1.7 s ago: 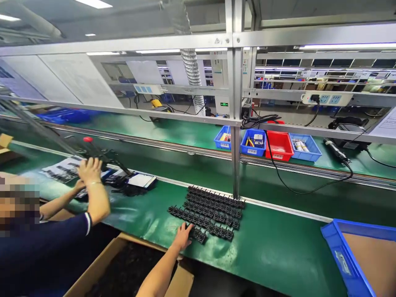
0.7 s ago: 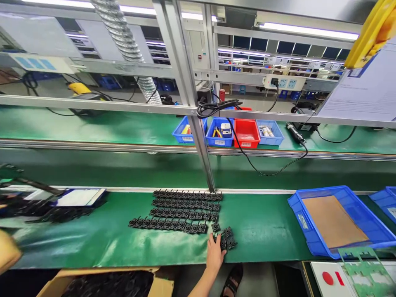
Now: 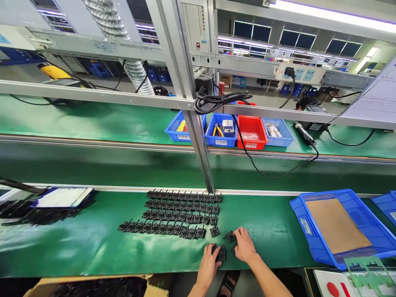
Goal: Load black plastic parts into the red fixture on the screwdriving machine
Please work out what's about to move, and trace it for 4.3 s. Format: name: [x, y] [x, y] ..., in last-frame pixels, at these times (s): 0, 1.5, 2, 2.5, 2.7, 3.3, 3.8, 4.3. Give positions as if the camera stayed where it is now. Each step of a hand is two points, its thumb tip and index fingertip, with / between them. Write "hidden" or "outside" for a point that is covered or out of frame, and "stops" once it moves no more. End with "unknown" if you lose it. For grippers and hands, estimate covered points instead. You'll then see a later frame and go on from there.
bunch of black plastic parts: [220, 253] hidden outside outside outside outside outside hidden
black plastic part: [230, 237] outside outside outside outside outside outside outside
right hand: [241, 250]/[233, 236] outside outside outside outside outside outside outside

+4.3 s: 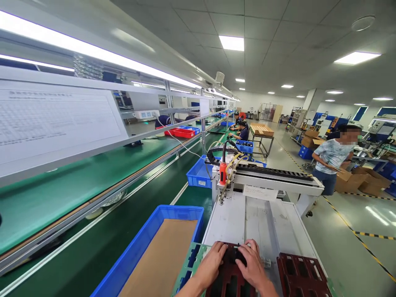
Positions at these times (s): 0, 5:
black plastic part: [240, 256] [248, 259]
right hand: [239, 262]/[235, 251] [251, 289]/[250, 275]

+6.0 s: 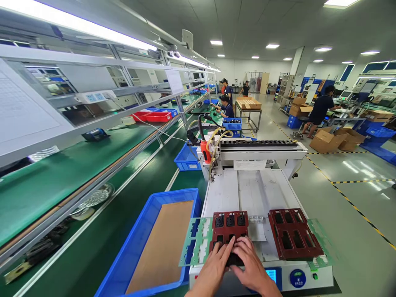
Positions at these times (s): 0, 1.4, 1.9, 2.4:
black plastic part: [236, 257] [243, 245] stops
green slotted fixture lid: [196, 241] [193, 238] [230, 234] [230, 239]
left hand: [217, 270]/[233, 239] [178, 239]/[176, 247] [212, 240]/[208, 250] [217, 225]/[214, 229]
right hand: [236, 270]/[230, 251] [246, 247]/[244, 243] [248, 229]/[244, 227] [244, 225]/[246, 237]

